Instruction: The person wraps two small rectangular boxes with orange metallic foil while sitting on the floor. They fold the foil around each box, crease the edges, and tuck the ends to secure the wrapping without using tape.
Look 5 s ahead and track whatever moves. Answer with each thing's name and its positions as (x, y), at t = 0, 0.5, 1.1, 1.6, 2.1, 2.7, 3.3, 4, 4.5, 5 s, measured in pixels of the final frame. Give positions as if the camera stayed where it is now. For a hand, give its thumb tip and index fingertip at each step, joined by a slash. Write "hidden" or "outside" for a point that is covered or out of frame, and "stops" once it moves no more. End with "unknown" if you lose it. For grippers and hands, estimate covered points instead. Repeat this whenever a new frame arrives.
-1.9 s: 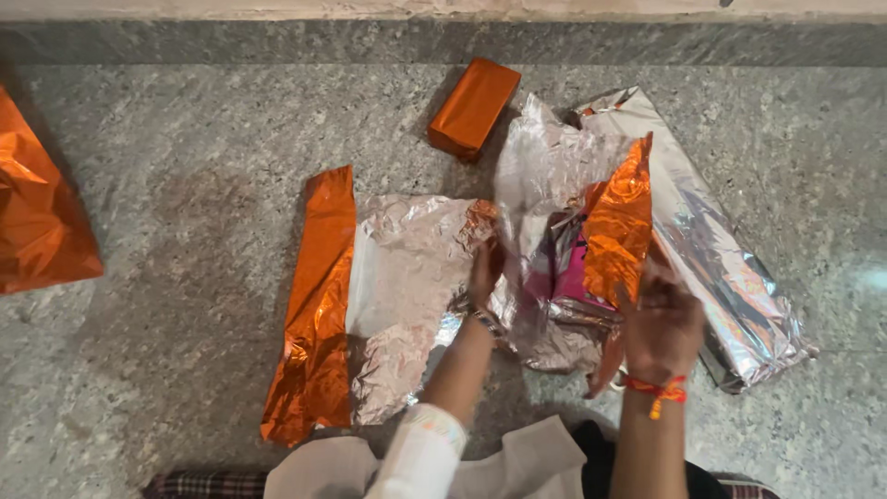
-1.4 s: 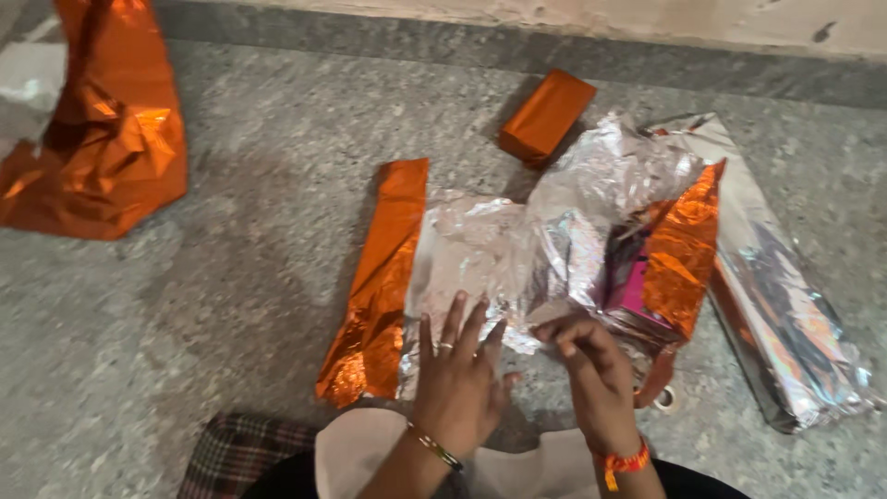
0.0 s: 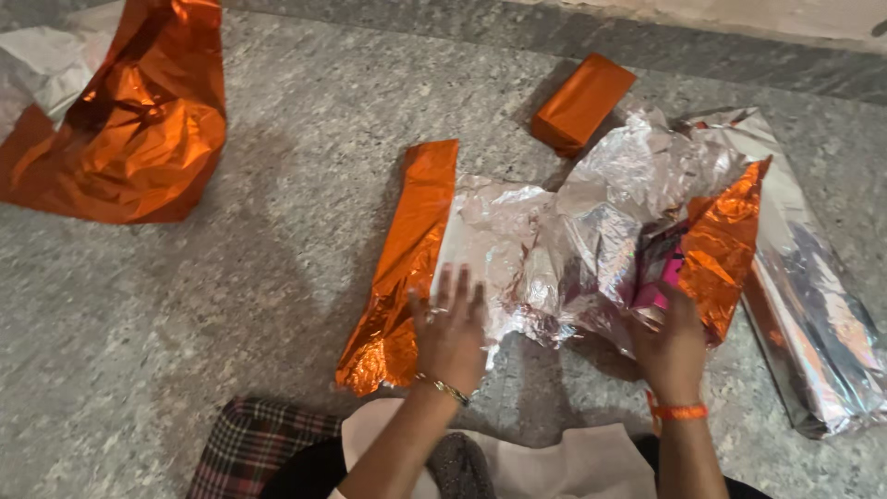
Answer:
box wrapped in orange foil: (582, 104) (582, 104) (582, 104) (582, 96) (577, 139) (546, 283) (519, 301) (523, 307) stops
pink carton: (660, 272) (673, 260) (737, 279) stops
crumpled orange and silver foil sheet: (654, 236) (652, 248) (711, 257) (719, 252) stops
left hand: (486, 341)/(483, 284) (466, 346)/(464, 307) (478, 346)/(474, 302) (474, 315)/(474, 292) (476, 330)/(471, 289) (499, 303)/(438, 212) (480, 302)/(444, 238) (489, 318)/(449, 253) stops
right hand: (622, 311)/(657, 278) (656, 306)/(668, 274) (640, 247)/(661, 220) (565, 159)/(568, 114) (579, 189)/(573, 159) (644, 313)/(629, 293) (628, 302)/(629, 280) (607, 310)/(624, 304) (607, 308)/(626, 304) (615, 303)/(631, 301)

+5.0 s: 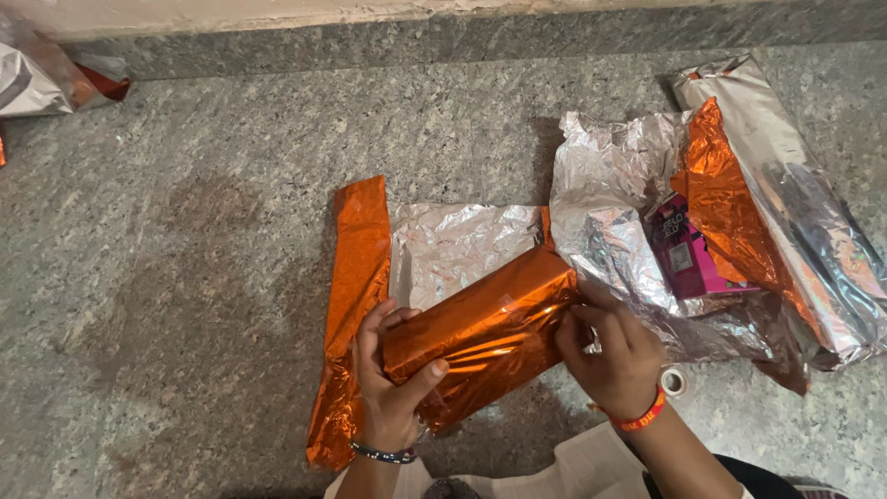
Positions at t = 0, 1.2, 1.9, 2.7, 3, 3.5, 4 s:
box wrapped in orange foil: (481, 334) (476, 333) (485, 338) (472, 344) (460, 356) (463, 362) (497, 336)
left hand: (440, 360)/(393, 304) (440, 355)/(396, 310) (452, 364)/(402, 317) (409, 353)/(372, 301) (373, 353)/(353, 291) (371, 352)/(359, 291) (436, 329)/(403, 297)
right hand: (563, 314)/(578, 310) (564, 316)/(571, 301) (576, 309)/(586, 309) (656, 276)/(650, 279) (648, 282)/(637, 283) (640, 285)/(630, 286) (627, 301)/(612, 301)

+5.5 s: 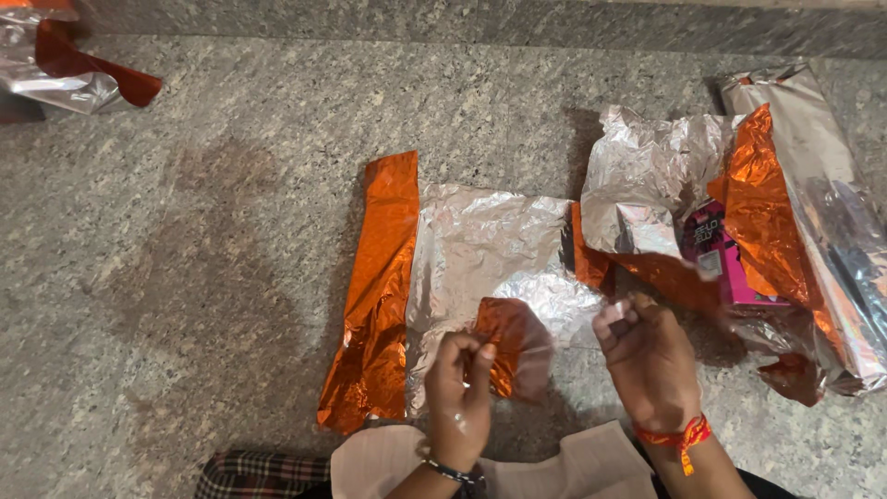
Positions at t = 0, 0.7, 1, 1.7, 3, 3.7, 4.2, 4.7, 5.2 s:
box wrapped in orange foil: (510, 347) (534, 339) (530, 333) (511, 323) (532, 351) (528, 291) (511, 284) (503, 294) (510, 294)
left hand: (488, 346)/(481, 355) (556, 387)/(577, 357) (550, 368)/(558, 327) (530, 346)/(513, 304) (510, 356)/(466, 279) (533, 369)/(456, 289) (526, 353)/(431, 287) (510, 339)/(415, 280) (546, 359)/(432, 302)
right hand: (646, 303)/(639, 310) (640, 429)/(633, 420) (537, 465)/(553, 460) (680, 398)/(727, 369) (599, 315)/(614, 273) (522, 365)/(551, 337) (577, 327)/(570, 325) (607, 317)/(599, 319) (551, 362)/(547, 355)

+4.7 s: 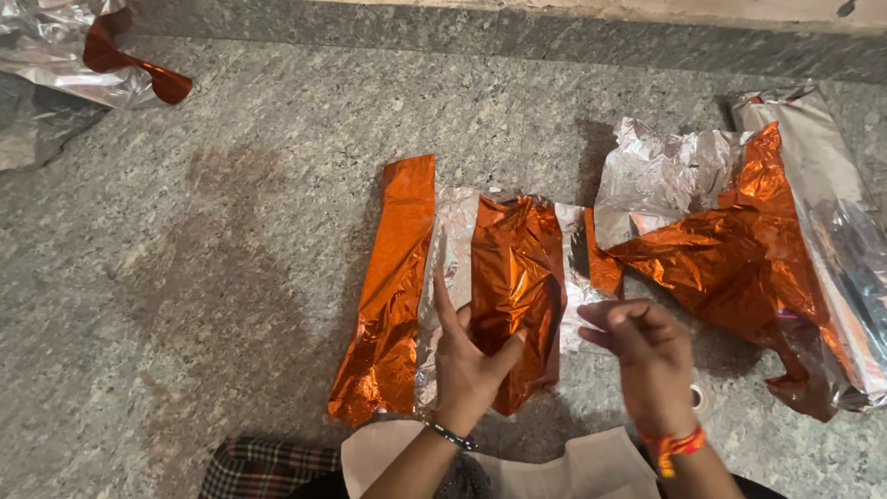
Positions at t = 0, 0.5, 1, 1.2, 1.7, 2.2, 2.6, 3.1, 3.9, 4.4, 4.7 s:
box wrapped in orange foil: (516, 291) (523, 291) (537, 292) (533, 286) (474, 280) (478, 280) (491, 277) (485, 280) (479, 280) (493, 286) (514, 285)
left hand: (521, 335)/(430, 274) (556, 356)/(446, 296) (546, 354)/(456, 266) (534, 348)/(458, 261) (497, 316)/(397, 267) (511, 319)/(407, 267) (520, 329)/(423, 270) (514, 324)/(415, 274) (498, 315)/(405, 278) (497, 317)/(428, 272) (501, 334)/(432, 264)
right hand: (618, 318)/(610, 319) (561, 359)/(557, 353) (623, 312)/(614, 315) (607, 316)/(598, 319) (628, 328)/(624, 325) (530, 399)/(538, 402) (517, 390)/(524, 397) (504, 432)/(506, 417) (490, 435)/(492, 423) (520, 386)/(562, 306) (540, 368)/(555, 291)

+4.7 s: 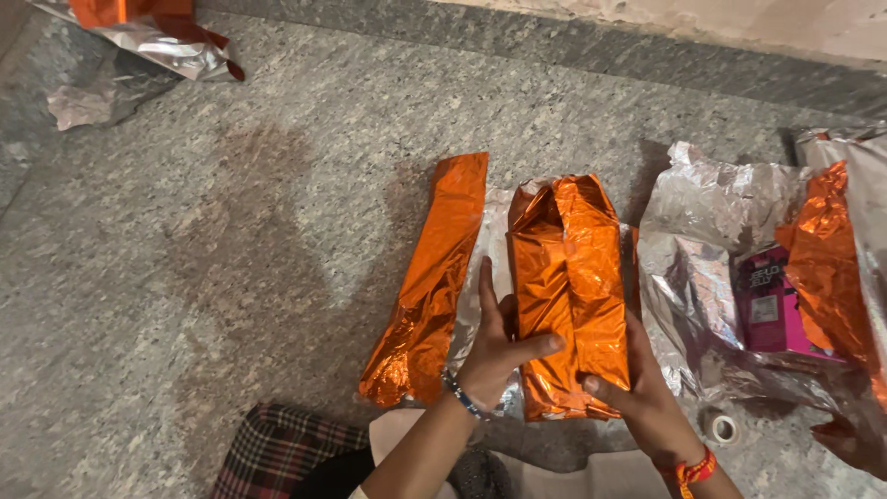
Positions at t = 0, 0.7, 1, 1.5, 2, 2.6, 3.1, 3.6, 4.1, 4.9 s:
box wrapped in orange foil: (568, 294) (576, 260) (584, 256) (587, 256) (547, 247) (524, 258) (517, 260) (513, 254) (515, 254) (508, 254)
left hand: (554, 340)/(485, 263) (558, 347)/(496, 265) (561, 343)/(493, 263) (569, 343)/(490, 262) (571, 329)/(484, 274) (567, 334)/(486, 291) (569, 337)/(486, 300) (566, 337)/(487, 303) (574, 343)/(493, 304) (555, 332)/(481, 294)
right hand: (586, 380)/(607, 306) (612, 364)/(631, 352) (570, 383)/(585, 354) (573, 388)/(577, 368) (560, 360)/(580, 344) (575, 353)/(585, 350) (561, 362)/(572, 354) (574, 357)/(585, 357) (567, 365)/(578, 358) (588, 354)/(585, 341)

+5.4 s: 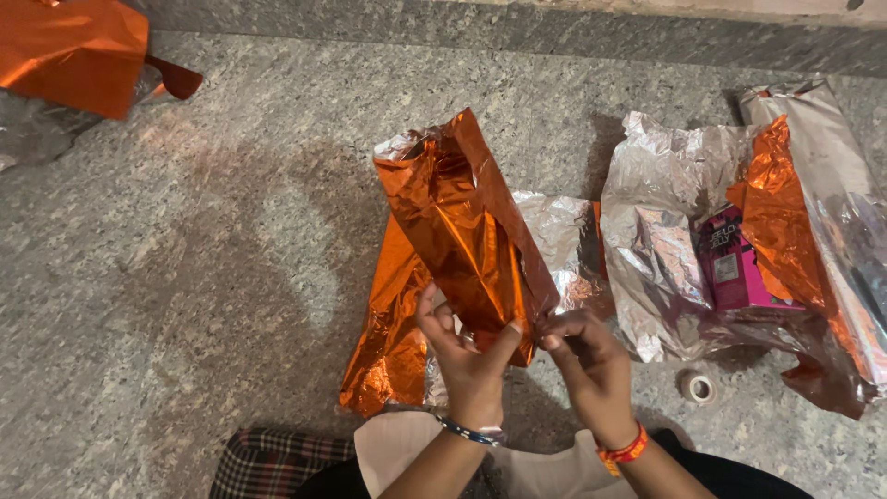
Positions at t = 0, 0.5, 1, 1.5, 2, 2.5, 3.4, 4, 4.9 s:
box wrapped in orange foil: (467, 238) (487, 234) (494, 248) (473, 254) (457, 264) (446, 256) (449, 261) (431, 255) (465, 244)
left hand: (515, 321)/(440, 281) (497, 328)/(440, 267) (489, 330)/(429, 263) (495, 325)/(428, 276) (496, 325)/(427, 296) (497, 316)/(411, 281) (510, 321)/(414, 290) (505, 317)/(409, 286) (514, 319)/(427, 264)
right hand: (549, 336)/(547, 335) (602, 326)/(587, 328) (698, 303)/(685, 305) (553, 359)/(554, 350) (507, 392)/(499, 374) (535, 377)/(534, 371) (522, 388)/(517, 383) (562, 370)/(557, 363) (587, 346)/(580, 342)

